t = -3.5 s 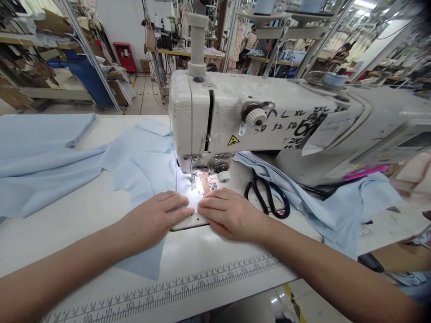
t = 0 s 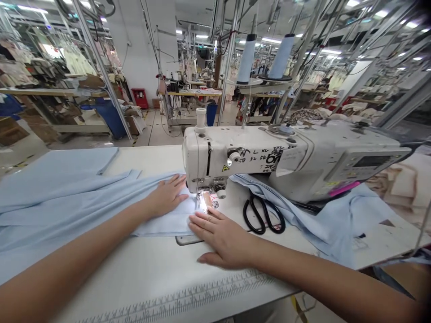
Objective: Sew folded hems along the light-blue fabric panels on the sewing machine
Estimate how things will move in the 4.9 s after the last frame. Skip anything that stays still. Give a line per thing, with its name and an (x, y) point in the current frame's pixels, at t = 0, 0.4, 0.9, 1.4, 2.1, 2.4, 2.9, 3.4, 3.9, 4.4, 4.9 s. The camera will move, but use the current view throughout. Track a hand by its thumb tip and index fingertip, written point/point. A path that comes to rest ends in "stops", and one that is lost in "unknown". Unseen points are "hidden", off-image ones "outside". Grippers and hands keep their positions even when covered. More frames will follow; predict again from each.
light-blue fabric panel: (128, 206) (135, 204) (142, 202) (146, 199) (141, 198) (138, 198) (140, 198) (137, 200) (133, 198) (111, 208) (103, 211)
black scissors: (261, 211) (261, 211) (261, 211) (261, 211) (261, 211) (261, 211) (261, 211) (261, 211) (261, 211) (261, 211) (258, 244)
left hand: (187, 193)/(187, 187) (187, 216)/(194, 209) (189, 213)/(196, 210) (190, 214)/(197, 209) (188, 213)/(197, 209) (191, 216)/(201, 213) (184, 216)/(200, 218) (182, 217)/(201, 219) (178, 203)/(196, 204) (186, 199)/(193, 199) (190, 193)/(184, 193)
right hand: (197, 262)/(189, 226) (204, 242)/(199, 222) (205, 238)/(201, 218) (206, 236)/(202, 216) (206, 235)/(201, 214) (207, 236)/(201, 214) (214, 220)/(207, 212) (210, 236)/(202, 221) (211, 220)/(206, 207) (243, 245)/(244, 219) (279, 269)/(266, 243)

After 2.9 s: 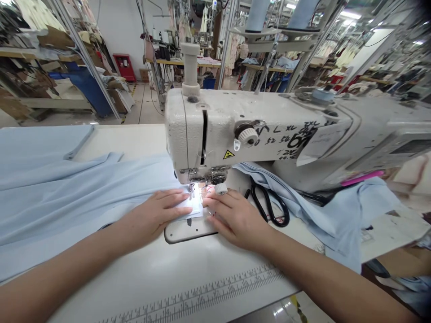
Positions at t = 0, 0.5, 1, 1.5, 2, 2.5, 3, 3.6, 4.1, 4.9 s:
light-blue fabric panel: (111, 193) (107, 196) (103, 192) (74, 205) (62, 209) hidden hidden hidden hidden hidden
black scissors: (267, 201) (267, 201) (267, 201) (267, 201) (256, 235) outside outside outside outside outside
left hand: (173, 212)/(192, 212) (171, 212)/(193, 214) (165, 195)/(188, 196) (175, 191)/(185, 190) (180, 183)/(174, 183) unknown
right hand: (209, 217)/(201, 206) (204, 235)/(195, 217) (206, 215)/(199, 199) (242, 242)/(243, 213) (282, 269)/(268, 240) outside outside unknown

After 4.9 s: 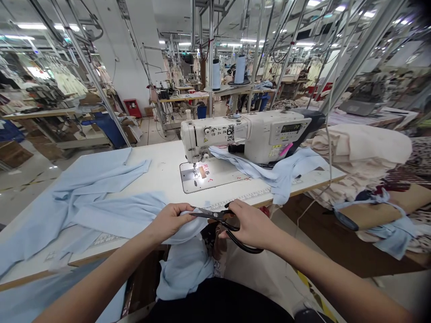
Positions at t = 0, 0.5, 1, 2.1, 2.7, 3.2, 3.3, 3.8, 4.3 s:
light-blue fabric panel: (135, 215) (139, 215) (137, 214) (153, 318) (182, 281) (187, 273) (188, 274) (187, 273) (191, 272)
black scissors: (226, 221) (234, 192) (241, 181) stops
left hand: (199, 215)/(196, 218) (203, 211)/(198, 217) (185, 212)/(188, 218) (150, 280)/(151, 278) (200, 251)/(196, 248) (203, 256)/(203, 253) (204, 256)/(203, 250) (202, 253)/(201, 248) (206, 262)/(209, 263)
right hand: (221, 233)/(230, 219) (232, 199)/(240, 195) (197, 208)/(197, 211) (207, 252)/(216, 257) (199, 241)/(199, 240) (214, 231)/(216, 233) (213, 228)/(215, 230) (212, 228)/(212, 230) (211, 238)/(215, 244)

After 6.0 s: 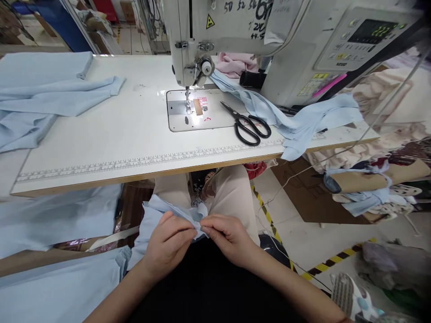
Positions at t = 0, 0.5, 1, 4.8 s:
light-blue fabric panel: (162, 224) (153, 227) (183, 229) outside
left hand: (188, 229)/(197, 235) (197, 227)/(200, 231) (159, 211)/(151, 218) outside
right hand: (203, 227)/(193, 234) (205, 232)/(199, 234) (255, 211)/(254, 212) (103, 282)/(108, 280)

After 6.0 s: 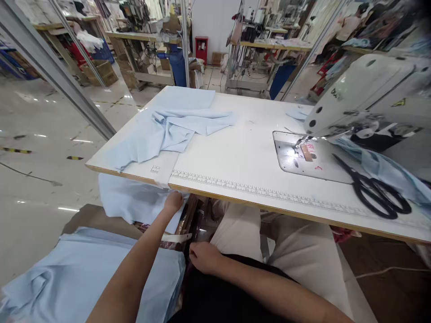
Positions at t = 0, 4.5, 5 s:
light-blue fabric panel: (138, 199) hidden (309, 157)
right hand: (187, 256)/(191, 255) (425, 204)/(408, 200) outside

